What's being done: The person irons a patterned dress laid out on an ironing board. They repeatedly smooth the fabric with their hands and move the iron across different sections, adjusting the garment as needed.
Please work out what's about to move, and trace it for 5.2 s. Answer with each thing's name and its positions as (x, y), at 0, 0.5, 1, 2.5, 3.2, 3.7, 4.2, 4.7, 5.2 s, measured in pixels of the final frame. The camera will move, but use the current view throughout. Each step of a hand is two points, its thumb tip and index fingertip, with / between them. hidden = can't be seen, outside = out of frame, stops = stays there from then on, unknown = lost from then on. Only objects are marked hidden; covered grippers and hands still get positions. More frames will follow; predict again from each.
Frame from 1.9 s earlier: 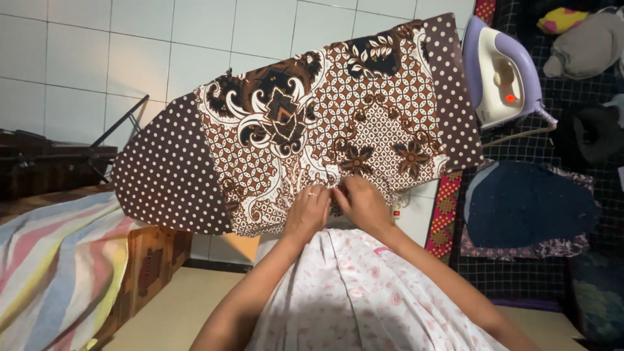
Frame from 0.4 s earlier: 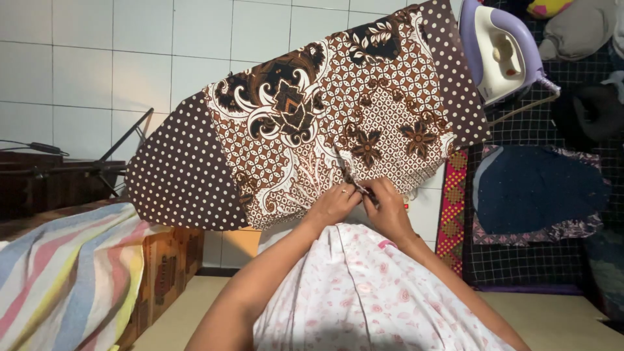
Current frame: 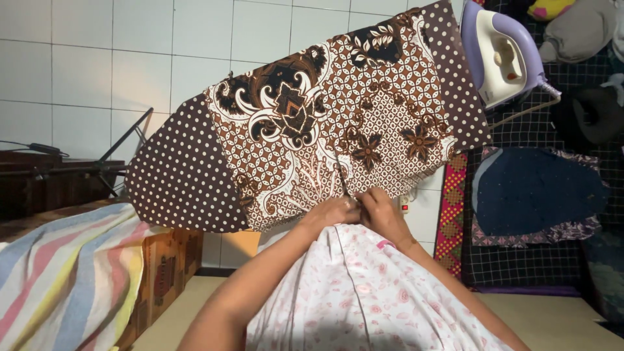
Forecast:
purple and white iron: (504, 58) (504, 58) (504, 58) (504, 58) (467, 54) (377, 131) (353, 72) (403, 115) (411, 90)
brown batik patterned dress: (330, 122) (326, 113) (337, 101) stops
left hand: (353, 223)/(359, 218) (357, 157)/(352, 127) (358, 161)/(365, 136) (370, 166)/(374, 132) (340, 137)/(327, 109) stops
right hand: (364, 210)/(357, 194) (420, 114)/(425, 111) (466, 45)/(479, 45) (469, 98)/(485, 101) (466, 50)/(496, 58) (374, 127)/(394, 141) (349, 61)/(370, 74) (403, 109)/(422, 126) (410, 79)/(427, 95)

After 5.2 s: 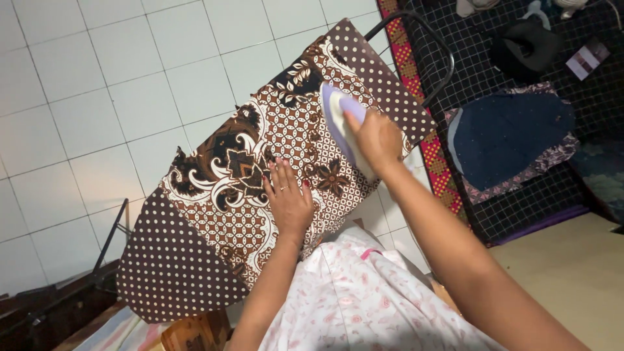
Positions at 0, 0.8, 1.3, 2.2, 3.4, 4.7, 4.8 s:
purple and white iron: (349, 122) (350, 85) (353, 167) (363, 174) (297, 181) (276, 191) (271, 180)
brown batik patterned dress: (285, 158) (285, 158) (285, 158) (285, 158) (272, 180) (263, 176) (264, 176)
left hand: (304, 183)/(283, 160) (304, 184)/(284, 160) (301, 184)/(282, 159) (320, 204)/(295, 179) (233, 249)/(223, 258) (238, 260)/(239, 262) (238, 262)/(240, 265)
right hand: (344, 114)/(366, 120) (345, 63)/(366, 75) (350, 163)/(371, 167) (364, 176)/(387, 179) (290, 183)/(318, 180) (268, 191)/(296, 190) (260, 177)/(289, 179)

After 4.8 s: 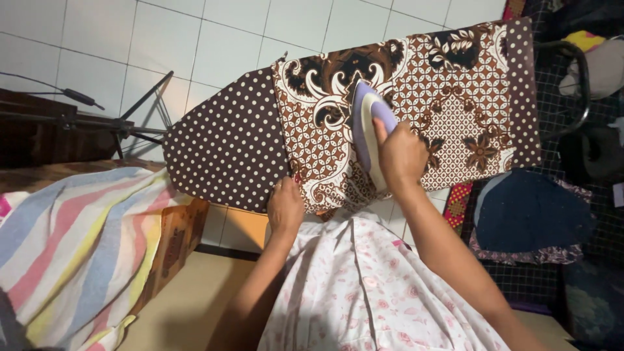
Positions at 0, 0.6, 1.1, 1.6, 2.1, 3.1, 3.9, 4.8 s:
purple and white iron: (375, 129) (342, 161) (356, 123) (344, 95) (294, 96) (319, 179) (355, 219) (606, 95)
left hand: (294, 183)/(292, 186) (295, 186)/(289, 189) (285, 107)/(278, 109) (287, 120)/(284, 128) (283, 159)/(280, 158) (299, 217)/(288, 209) (246, 213)/(240, 207) (388, 177)/(373, 172)
right hand: (377, 119)/(396, 137) (338, 165)/(360, 171) (357, 116)/(375, 133) (344, 81)/(361, 101) (282, 93)/(308, 97) (301, 188)/(326, 187) (329, 247)/(347, 235) (590, 101)/(607, 94)

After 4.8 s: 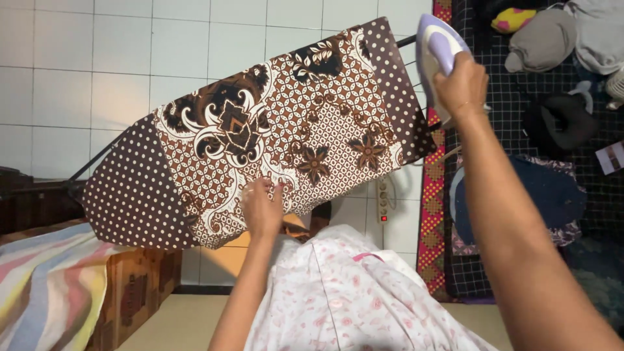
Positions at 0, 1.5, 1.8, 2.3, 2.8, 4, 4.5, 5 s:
purple and white iron: (442, 64) (452, 83) (452, 83) (452, 74) (422, 66) (346, 186) (362, 137) (338, 190)
brown batik patterned dress: (280, 135) (275, 148) (276, 149) (275, 147) (274, 145) (273, 150) (275, 145) (268, 154)
left hand: (280, 186)/(266, 184) (188, 191)/(174, 192) (187, 205)/(166, 205) (295, 196)/(283, 189) (296, 186)/(289, 194) (289, 200)/(280, 194) (289, 195)/(281, 189) (275, 210)/(271, 206)
right hand: (442, 71)/(454, 61) (380, 116)/(389, 105) (392, 137)/(405, 124) (460, 68)/(492, 55) (428, 68)/(454, 57) (339, 204)/(364, 187) (347, 137)/(374, 127) (330, 211)/(354, 193)

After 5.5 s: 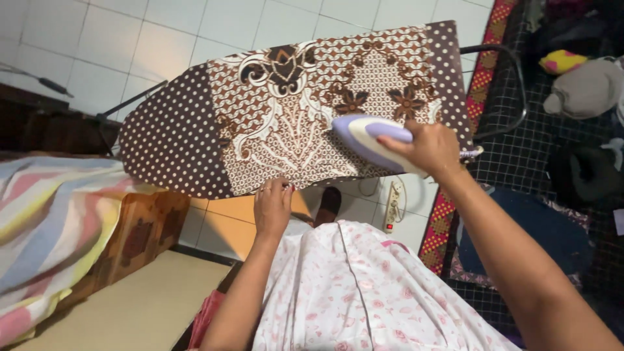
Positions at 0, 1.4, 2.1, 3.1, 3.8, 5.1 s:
purple and white iron: (382, 140) (296, 142) (277, 117) (287, 188) (391, 119) (392, 121)
left hand: (291, 188)/(285, 182) (252, 189)/(249, 189) (249, 186)/(244, 184) (208, 164)/(203, 159) (312, 186)/(315, 185) (340, 179)/(337, 180)
right hand: (379, 143)/(405, 140) (281, 152)/(309, 138) (260, 117)/(287, 109) (264, 210)/(291, 201) (381, 116)/(404, 101) (382, 116)/(409, 108)

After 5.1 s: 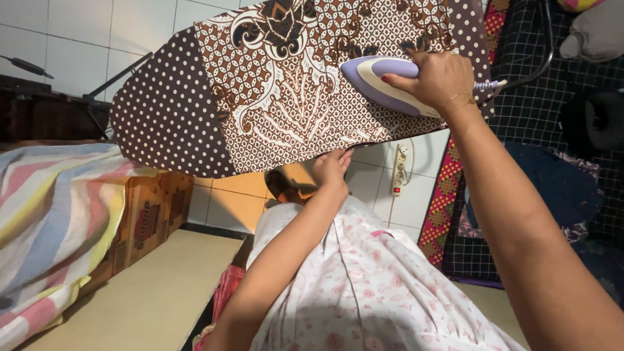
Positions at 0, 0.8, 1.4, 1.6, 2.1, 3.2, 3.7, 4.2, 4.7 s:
purple and white iron: (394, 85) (380, 122) (368, 134) (364, 137) (356, 145) (298, 160) (298, 160) (330, 152) (408, 141)
brown batik patterned dress: (330, 83) (331, 85) (329, 85) (327, 81) (326, 81) (315, 82) (309, 82) (311, 79) (320, 77)
left hand: (339, 150)/(336, 152) (340, 161)/(334, 160) (338, 162)/(329, 158) (320, 163)/(317, 163) (302, 168)/(302, 171) (261, 173)/(262, 175) (263, 170)/(262, 173) (257, 170)/(259, 172) (258, 169)/(257, 171)
right hand: (384, 80)/(413, 69) (374, 138)/(403, 121) (359, 150)/(391, 137) (355, 152)/(387, 141) (345, 156)/(375, 162) (289, 179)/(314, 190) (289, 178)/(312, 190) (325, 167)/(344, 181) (412, 143)/(424, 164)

